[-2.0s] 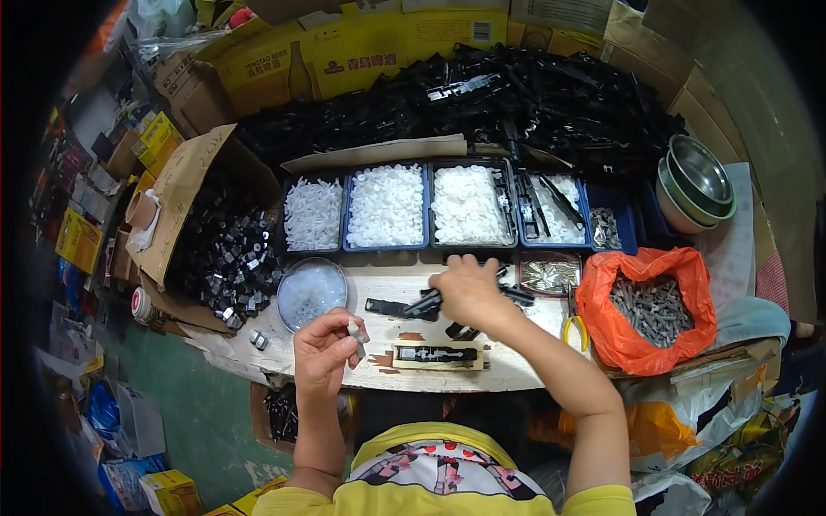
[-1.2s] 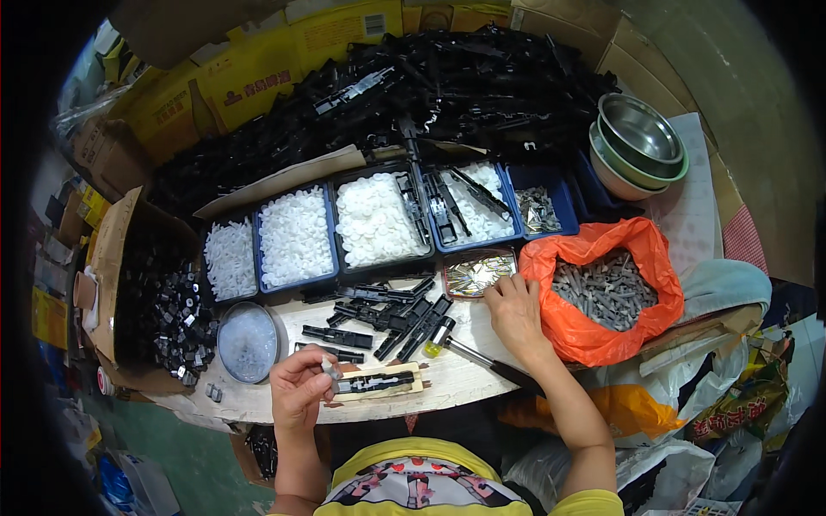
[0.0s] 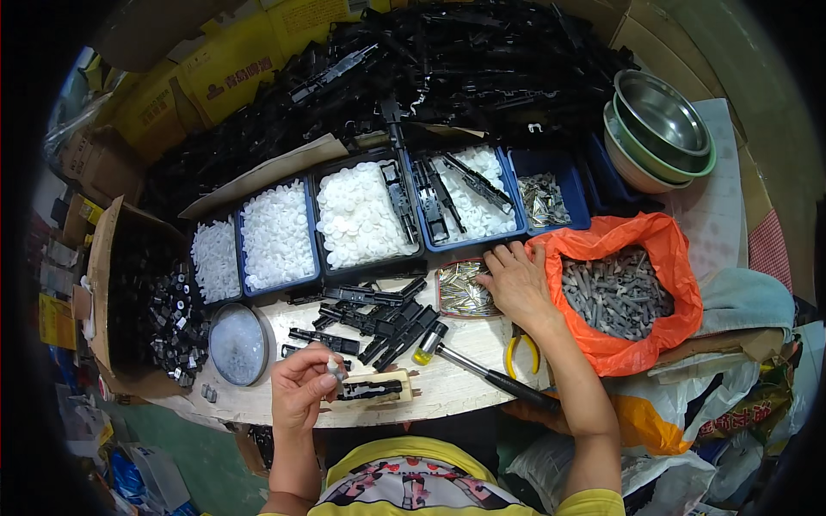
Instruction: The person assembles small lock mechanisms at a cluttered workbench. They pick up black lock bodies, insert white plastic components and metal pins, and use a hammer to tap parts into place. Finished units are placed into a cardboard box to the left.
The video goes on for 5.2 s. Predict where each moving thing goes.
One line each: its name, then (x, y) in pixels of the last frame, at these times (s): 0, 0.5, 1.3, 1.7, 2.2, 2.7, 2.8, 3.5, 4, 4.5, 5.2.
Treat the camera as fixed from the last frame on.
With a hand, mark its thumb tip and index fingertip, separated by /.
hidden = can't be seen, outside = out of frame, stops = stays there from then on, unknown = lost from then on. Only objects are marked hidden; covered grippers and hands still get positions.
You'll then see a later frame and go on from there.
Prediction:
grey and white plastic latch insert: (336, 372) (333, 370) (328, 365) (329, 366) (362, 379) (455, 392) (460, 391) (437, 357) (422, 360) (414, 355) (414, 361)
small metal clip: hidden hidden hidden hidden hidden hidden hidden (538, 205) (428, 352) (423, 356) (418, 362)
left hand: (332, 379)/(333, 358) (330, 378)/(330, 357) (326, 372)/(326, 354) (326, 375)/(327, 356) (359, 390)/(363, 369) (451, 401)/(461, 385) (455, 401)/(465, 385) (428, 359)/(438, 342) (411, 358)/(420, 342) (409, 360)/(414, 343) (405, 360)/(413, 345)
right hand: (480, 278)/(490, 259) (515, 273)/(520, 260) (508, 269)/(509, 264) (512, 258)/(507, 255) (528, 245)/(525, 239) (555, 194)/(554, 192) (550, 192)/(547, 190) (521, 207)/(523, 206) (438, 357)/(438, 350) (433, 361)/(431, 353) (434, 372)/(422, 367)

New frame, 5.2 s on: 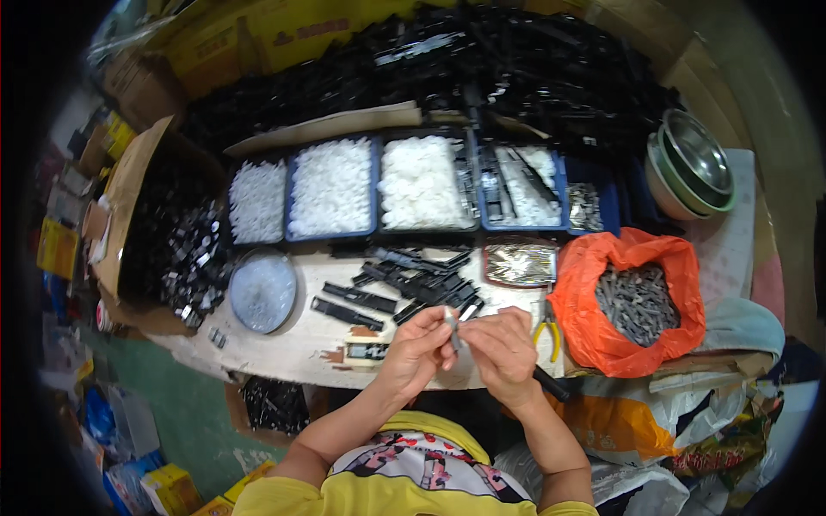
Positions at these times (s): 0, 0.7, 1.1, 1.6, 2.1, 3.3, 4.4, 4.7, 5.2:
grey and white plastic latch insert: (453, 328) (456, 328) (457, 328) (445, 335) (434, 345) (433, 351) (429, 362) (438, 355) (437, 350)
black lock body: (374, 351) (374, 351) (374, 351) (374, 351) (374, 351) (374, 351) (390, 350) (395, 350) (405, 347)
small metal clip: hidden hidden hidden (474, 323) (441, 342) (445, 347) hidden hidden hidden
left hand: (445, 326)/(454, 313) (445, 323)/(458, 309) (444, 324)/(460, 311) (436, 329)/(452, 318) (426, 338)/(440, 328) (427, 353)/(435, 333) (422, 368)/(426, 324) (379, 346)/(376, 336) (397, 352)/(393, 345)
right hand: (472, 340)/(466, 332) (593, 215)/(590, 211) (589, 213)/(586, 207) (493, 324)/(489, 316) (465, 358)/(449, 348) (452, 354)/(447, 345) (434, 362)/(431, 351) (454, 353)/(454, 347) (451, 350)/(451, 346)

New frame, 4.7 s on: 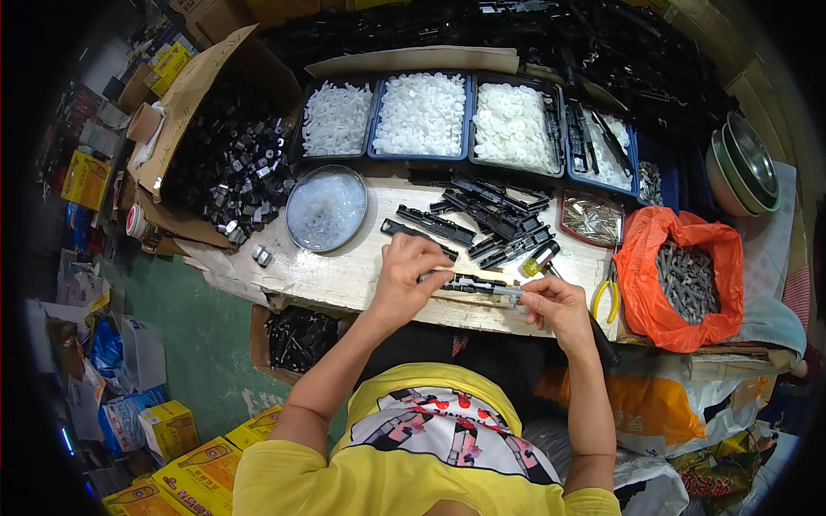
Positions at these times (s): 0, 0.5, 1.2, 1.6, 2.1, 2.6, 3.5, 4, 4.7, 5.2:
grey and white plastic latch insert: (508, 294) (505, 291) (497, 290) (492, 289) (487, 288) (487, 288) hidden hidden hidden hidden
black lock cover plate: (418, 237) (418, 237) (418, 237) (418, 237) (418, 237) (418, 237) (411, 223) (467, 278) (454, 281) (467, 282)
left hand: (450, 276)/(450, 265) (464, 288)/(462, 280) (461, 289)/(461, 284) (461, 290)/(462, 285) (459, 291)/(462, 284) (457, 292)/(462, 287) (402, 244)/(404, 233) (400, 265)/(401, 253) (404, 271)/(410, 258) (438, 293)/(468, 286)
right hand: (523, 295)/(523, 290) (518, 294)/(517, 291) (515, 292)/(516, 291) (508, 292)/(508, 291) (502, 289)/(512, 293) (513, 246)/(518, 244) (423, 240)/(429, 225) (481, 292)/(480, 267) (471, 297)/(468, 272) (567, 293)/(571, 278)

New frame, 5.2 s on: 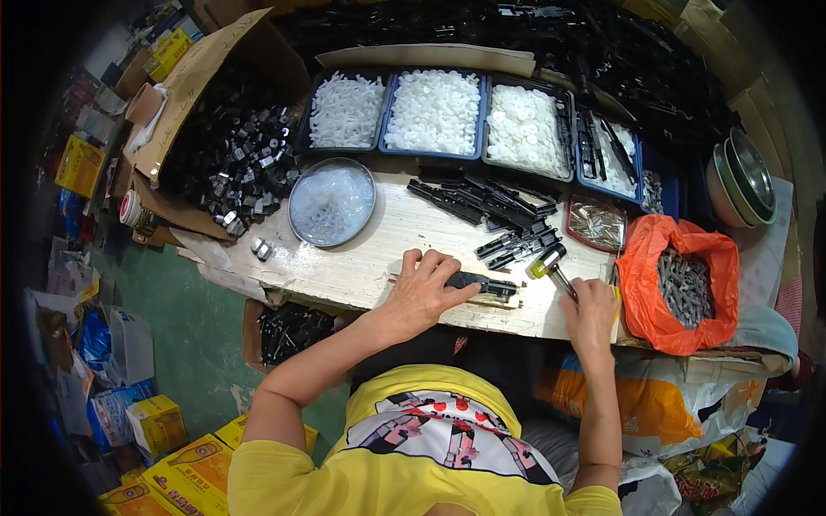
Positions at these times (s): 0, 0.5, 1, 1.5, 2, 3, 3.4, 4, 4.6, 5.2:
black lock body: (480, 286) (476, 285) (476, 285) (467, 281) (462, 281) (479, 286) (467, 253) (457, 299) (450, 301) (380, 328)
black lock cover plate: (476, 283) (474, 282) (475, 282) (464, 279) (459, 279) (478, 284) (468, 253) (459, 297) (448, 301) hidden
yellow-faced hammer: (576, 297) (560, 329) (555, 322) (550, 327) (536, 308) (576, 313) stops
yellow-handled pliers: (614, 286) (614, 286) (614, 286) (614, 286) (614, 286) (614, 286) (609, 289) (565, 315) (496, 324) (476, 327)
left hand: (444, 293)/(476, 286) (440, 299)/(474, 287) (448, 302)/(476, 287) (432, 279)/(460, 261) (437, 281)/(454, 250) (466, 298)/(476, 259) (459, 268)/(464, 232) (469, 289)/(477, 277) (466, 304)/(463, 285) (381, 326)/(380, 316)
right hand: (570, 296)/(575, 282) (546, 319)/(548, 305) (528, 312)/(534, 301) (519, 314)/(530, 300) (503, 290)/(504, 275) (557, 298)/(560, 283) (598, 296)/(609, 291) (554, 319)/(556, 317) (489, 340)/(501, 331) (478, 338)/(488, 323)

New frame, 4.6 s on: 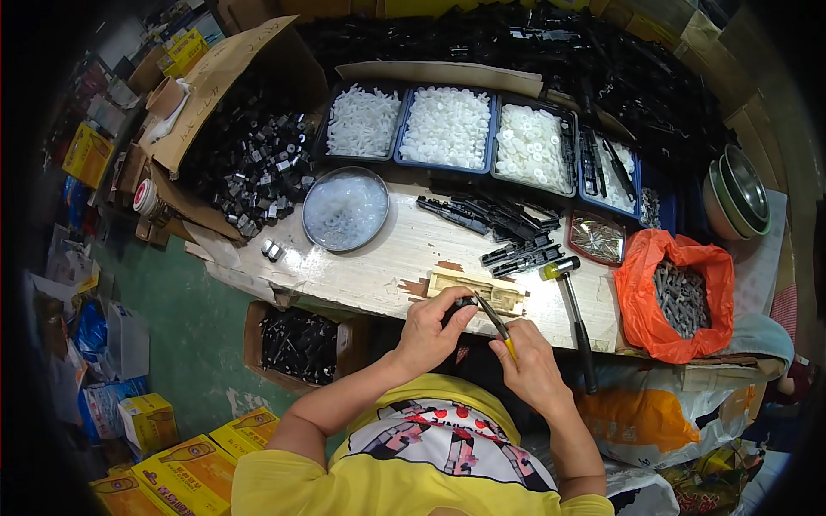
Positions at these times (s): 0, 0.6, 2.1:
black lock body: (457, 307) (386, 333) hidden
yellow-handled pliers: (501, 329) (481, 332) (599, 294)
chrome and black lock button: (275, 253) (275, 253) (331, 271)
black lock body: (529, 262) (529, 262) (506, 249)
left hand: (473, 309)/(469, 292) (387, 332)/(386, 322) (339, 277)/(332, 262)
right hand: (493, 345)/(505, 338) (483, 344)/(492, 330) (518, 260)/(519, 248)

